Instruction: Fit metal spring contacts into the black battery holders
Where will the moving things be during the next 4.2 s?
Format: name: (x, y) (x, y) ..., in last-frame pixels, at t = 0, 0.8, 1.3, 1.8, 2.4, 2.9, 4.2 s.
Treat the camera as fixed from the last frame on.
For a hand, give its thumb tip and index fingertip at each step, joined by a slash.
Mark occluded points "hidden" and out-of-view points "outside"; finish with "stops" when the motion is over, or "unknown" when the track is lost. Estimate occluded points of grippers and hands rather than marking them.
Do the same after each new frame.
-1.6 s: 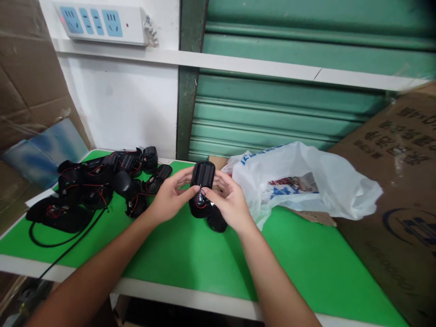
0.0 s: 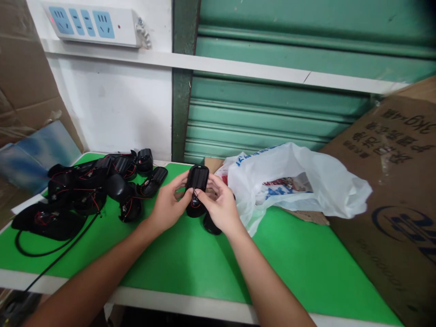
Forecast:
black battery holder with red wire: (196, 190) (204, 201) (206, 202) (207, 200) (206, 201) (205, 202) (187, 198)
left hand: (196, 188)/(194, 170) (202, 194)/(198, 171) (207, 200)/(202, 179) (206, 199)/(203, 177) (204, 198)/(202, 179) (205, 198)/(204, 180) (186, 175)/(195, 175)
right hand: (195, 189)/(199, 175) (205, 180)/(204, 181) (205, 181)/(204, 185) (206, 180)/(205, 181) (205, 181)/(204, 181) (206, 181)/(205, 181) (195, 194)/(191, 196)

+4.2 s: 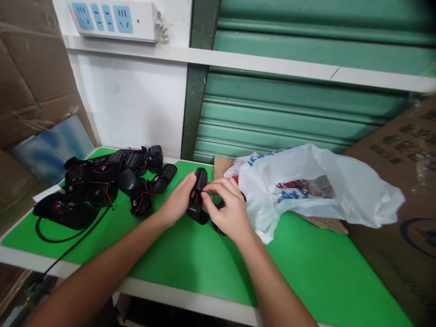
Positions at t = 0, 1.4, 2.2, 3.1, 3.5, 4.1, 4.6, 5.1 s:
black battery holder with red wire: (198, 195) (197, 196) (200, 200) (199, 198) (200, 195) (201, 191) (208, 187) (209, 187)
left hand: (198, 172)/(206, 173) (201, 175)/(203, 182) (201, 182)/(205, 177) (199, 177)/(207, 178) (203, 176)/(208, 179) (199, 171)/(207, 168) (208, 187)/(206, 166) (208, 187)/(206, 167)
right hand: (206, 192)/(202, 194) (204, 191)/(202, 194) (206, 197)/(203, 201) (206, 193)/(204, 198) (205, 191)/(201, 195) (207, 187)/(209, 174) (214, 184)/(219, 166) (210, 185)/(215, 168)

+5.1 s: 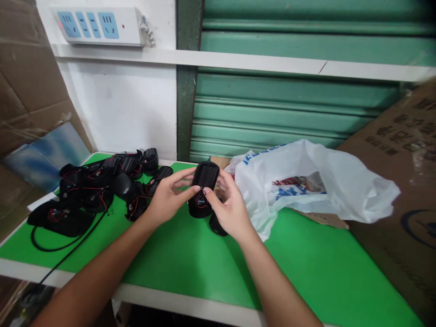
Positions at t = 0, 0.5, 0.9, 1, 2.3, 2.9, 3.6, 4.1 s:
black battery holder with red wire: (203, 189) (203, 190) (202, 190) (199, 191) (195, 200) (194, 195) stops
left hand: (201, 188)/(200, 169) (202, 188)/(200, 174) (200, 184)/(199, 172) (198, 181)/(201, 172) (196, 180)/(203, 182) (195, 177)/(202, 182) (195, 177)/(203, 181) (194, 178)/(201, 174)
right hand: (204, 187)/(209, 169) (202, 187)/(205, 170) (201, 188)/(202, 171) (200, 189)/(199, 173) (203, 193)/(199, 198) (201, 190)/(198, 194) (201, 191)/(196, 193) (200, 192)/(195, 192)

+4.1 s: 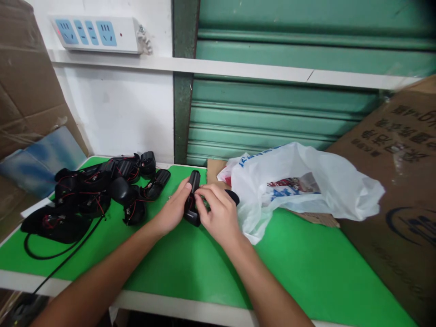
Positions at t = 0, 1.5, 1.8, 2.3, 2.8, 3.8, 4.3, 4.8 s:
black battery holder with red wire: (193, 198) (201, 193) (201, 193) (201, 192) (199, 191) stops
left hand: (192, 182)/(199, 177) (199, 191)/(197, 174) (200, 191)/(198, 174) (200, 191)/(198, 174) (198, 188)/(198, 172) (202, 192)/(206, 177) (199, 188)/(203, 178) (187, 177)/(194, 180)
right hand: (198, 195)/(193, 196) (201, 192)/(205, 174) (200, 192)/(206, 173) (200, 191)/(206, 174) (202, 189)/(206, 176) stops

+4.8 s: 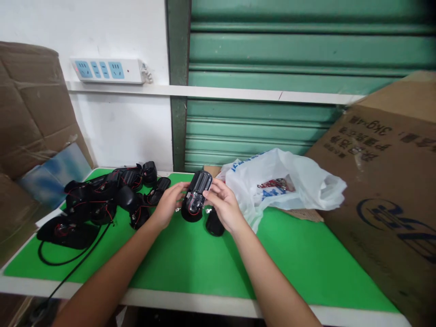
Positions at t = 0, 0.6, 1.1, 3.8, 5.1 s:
black battery holder with red wire: (196, 194) (193, 198) (195, 198) outside (180, 191)
left hand: (187, 183)/(193, 186) (191, 190)/(192, 196) (193, 190)/(191, 199) (197, 200)/(201, 194) (173, 179)/(187, 185)
right hand: (202, 192)/(204, 183) (198, 197)/(202, 187) (201, 198)/(203, 187) (221, 325)/(215, 302) (200, 206)/(199, 209)

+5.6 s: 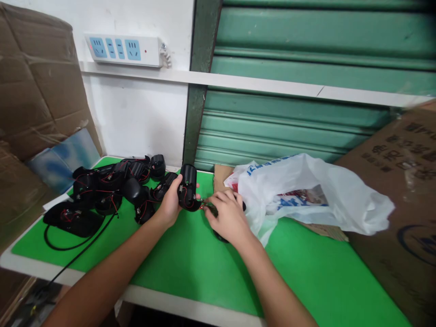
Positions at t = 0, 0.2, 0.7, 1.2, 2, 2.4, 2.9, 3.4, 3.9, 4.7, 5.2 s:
black battery holder with red wire: (188, 187) (189, 188) (184, 185) (195, 194) (194, 196) (192, 192) (198, 198) (202, 202) stops
small metal spring contact with red wire: hidden (203, 207) (207, 203) (225, 185) (210, 194) (219, 190) (218, 191) (212, 194) (208, 196) (207, 196) (209, 201)
left hand: (182, 174)/(196, 182) (182, 174)/(197, 181) (179, 171)/(193, 177) (190, 176)/(207, 183) (192, 178)/(208, 186) (188, 178)/(204, 181) (194, 184)/(211, 191) (198, 188)/(215, 194) (198, 187)/(214, 195) (198, 186)/(214, 194) (202, 186)/(210, 193)
right hand: (206, 207)/(205, 205) (204, 208)/(202, 209) (214, 201)/(210, 204) (222, 191)/(224, 184) (208, 199)/(208, 195) (217, 192)/(220, 192) (217, 192)/(218, 193) (212, 196)/(210, 198) (210, 197)/(207, 199) (210, 198)/(207, 200) (212, 202)/(208, 205)

